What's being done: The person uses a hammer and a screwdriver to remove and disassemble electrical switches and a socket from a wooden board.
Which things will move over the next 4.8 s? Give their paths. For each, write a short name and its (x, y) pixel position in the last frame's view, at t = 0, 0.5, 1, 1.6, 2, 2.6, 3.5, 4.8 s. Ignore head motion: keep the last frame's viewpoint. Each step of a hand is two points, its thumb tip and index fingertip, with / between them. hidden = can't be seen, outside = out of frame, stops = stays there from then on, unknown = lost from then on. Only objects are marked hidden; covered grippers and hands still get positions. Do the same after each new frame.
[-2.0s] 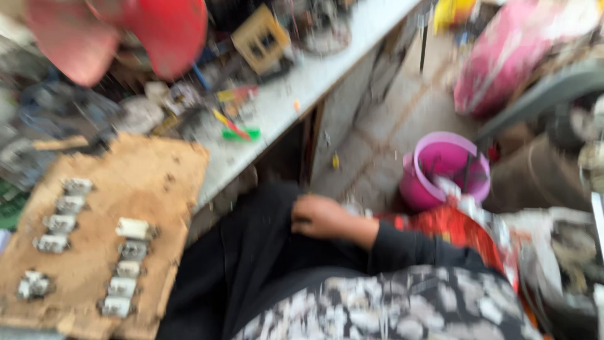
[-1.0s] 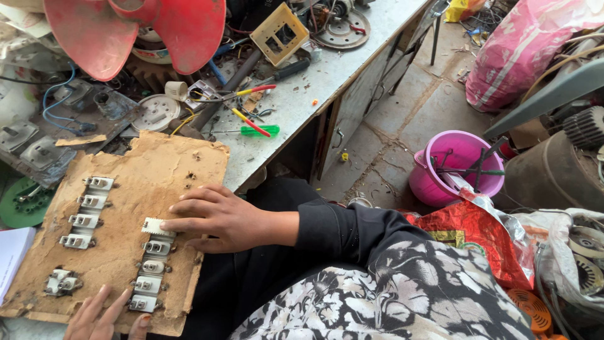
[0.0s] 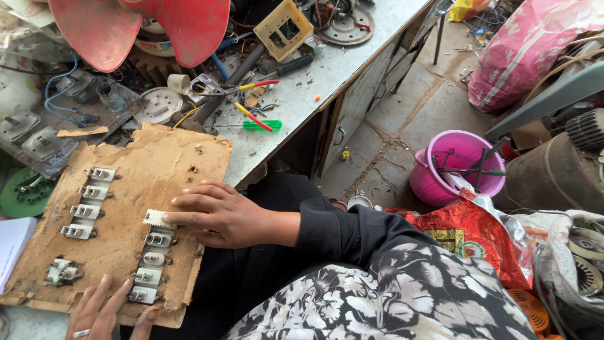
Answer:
wooden board with switches: (125, 225) (125, 224) (127, 218) (124, 219) (128, 220) (127, 221) (125, 218) (109, 217)
left hand: (153, 309)/(127, 284) (154, 308)/(128, 283) (141, 301)/(127, 280) (142, 298)/(117, 276) (155, 297)/(126, 278) (119, 295)/(124, 282) (126, 289)/(121, 280) (109, 276)/(89, 264)
right hand: (193, 236)/(167, 218) (195, 234)/(167, 217) (193, 232)/(166, 214) (190, 234)/(162, 219) (192, 232)/(166, 214) (194, 232)/(167, 213) (193, 227)/(164, 209) (235, 145)/(225, 124)

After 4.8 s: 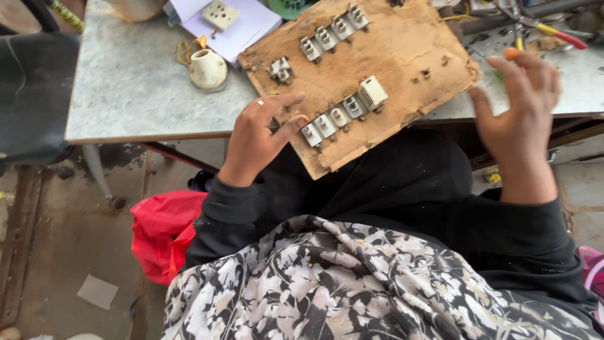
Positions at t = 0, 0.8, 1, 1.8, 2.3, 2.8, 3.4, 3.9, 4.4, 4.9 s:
wooden board with switches: (351, 76) (353, 67) (353, 67) (353, 67) (364, 59) (361, 46) (359, 41) (359, 37) (353, 29) (354, 29)
claw hammer: (528, 13) (528, 13) (528, 13) outside (523, 12) (523, 12) (523, 12) (523, 12) (503, 9) (522, 1)
small broken wood piece: hidden hidden hidden hidden hidden (435, 74) (476, 63) (491, 44) (512, 16) (512, 16)
left hand: (305, 119)/(299, 97) (311, 88)/(313, 79) (304, 67)/(300, 46) (324, 117)/(313, 77) (315, 145)/(344, 122) (305, 127)/(325, 96) (305, 124)/(319, 91) (308, 123)/(320, 92) stops
right hand: (469, 100)/(488, 72) (572, 85)/(561, 80) (587, 58)/(575, 58) (511, 18)/(498, 8) (488, 53)/(481, 34) (378, 135)/(378, 91) (444, 98)/(447, 68) (484, 66)/(481, 48) (520, 27)/(507, 23) (537, 5)/(526, 1)

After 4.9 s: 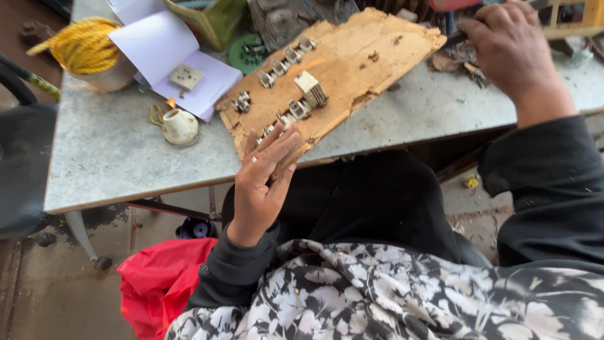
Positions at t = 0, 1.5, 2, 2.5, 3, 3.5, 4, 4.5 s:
wooden board with switches: (319, 81) (318, 80) (317, 91) (319, 90) (317, 85) (317, 93) (317, 95) (323, 84)
claw hammer: (462, 36) (394, 134) (394, 134) (394, 134) (394, 134) (394, 134) (394, 134) (413, 123)
left hand: (293, 163)/(297, 137) (293, 170)/(298, 145) (296, 174)/(300, 149) (298, 176)/(300, 151) (295, 171)/(298, 147) (294, 171)/(292, 146) (294, 170)/(292, 141) (295, 166)/(289, 137)
right hand: (476, 34)/(466, 31) (391, 103)/(385, 82) (443, 81)/(431, 66) (451, 74)/(439, 62) (445, 51)/(435, 45) (411, 81)/(409, 65) (459, 59)/(463, 50) (395, 111)/(400, 104)

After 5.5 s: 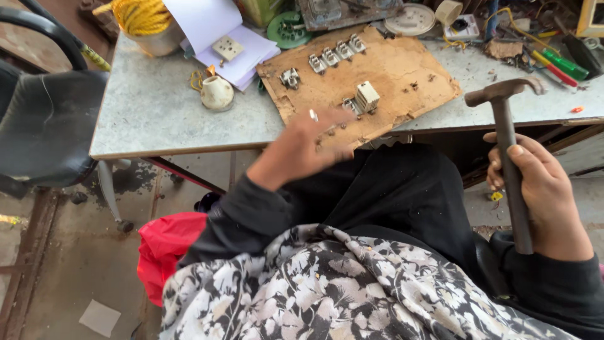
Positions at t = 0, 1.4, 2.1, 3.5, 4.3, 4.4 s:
wooden board with switches: (357, 85) (361, 89) (366, 95) (364, 86) stops
claw hammer: (508, 151) (449, 106) (399, 111) (438, 96) (397, 96) (422, 90)
left hand: (350, 156)/(355, 120) (347, 63)/(351, 61) (343, 65)/(350, 61) (340, 66)/(347, 56) (344, 61)/(350, 56) (344, 59)/(349, 53)
right hand: (515, 147)/(491, 135) (465, 138)/(476, 96) (434, 140)/(428, 117) (439, 147)/(431, 120) (435, 135)/(428, 97) (439, 138)/(432, 103)

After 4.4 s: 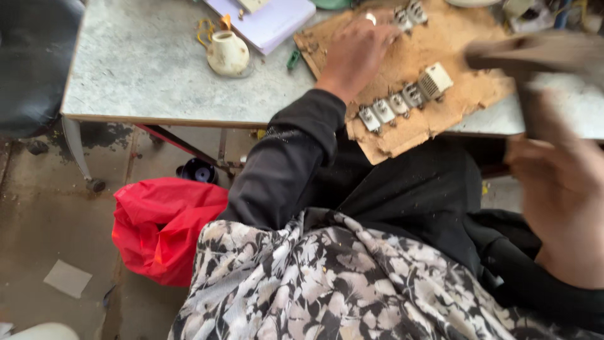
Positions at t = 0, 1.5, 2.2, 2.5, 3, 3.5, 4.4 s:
wooden board with switches: (411, 68) (425, 73) (427, 88) (427, 88) (424, 85) (420, 87) (426, 76)
claw hammer: (534, 99) (548, 136) (545, 141) (542, 143) (542, 142) (534, 141) (533, 136)
left hand: (391, 33)/(398, 26) (383, 21)/(394, 7) (317, 92)/(323, 85) (343, 159)/(362, 140) (355, 153)/(371, 144) (365, 154)/(376, 153) (368, 153)/(382, 128)
right hand: (502, 150)/(508, 109) (535, 161)/(560, 131) (526, 165)/(559, 132) (523, 164)/(560, 128) (522, 164)/(558, 130) (515, 163)/(549, 127) (518, 160)/(548, 131)

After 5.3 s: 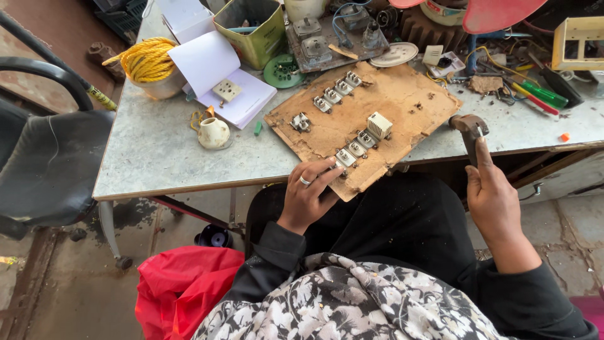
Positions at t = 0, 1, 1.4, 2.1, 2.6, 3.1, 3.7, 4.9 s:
wooden board with switches: (361, 121) (362, 124) (367, 119) (367, 121) (364, 122) (368, 119) (371, 124) (373, 116)
left hand: (342, 189)/(341, 169) (344, 185)/(346, 167) (347, 186)/(344, 165) (348, 184)/(343, 158) (341, 169)/(337, 120) (329, 87)/(327, 77) (341, 91)/(335, 72) (354, 107)/(332, 48)
right hand: (468, 170)/(482, 139) (467, 173)/(479, 142) (471, 173)/(484, 139) (465, 175)/(478, 144) (464, 170)/(479, 144) (470, 170)/(485, 139) (471, 165)/(485, 142) (414, 56)/(404, 28)

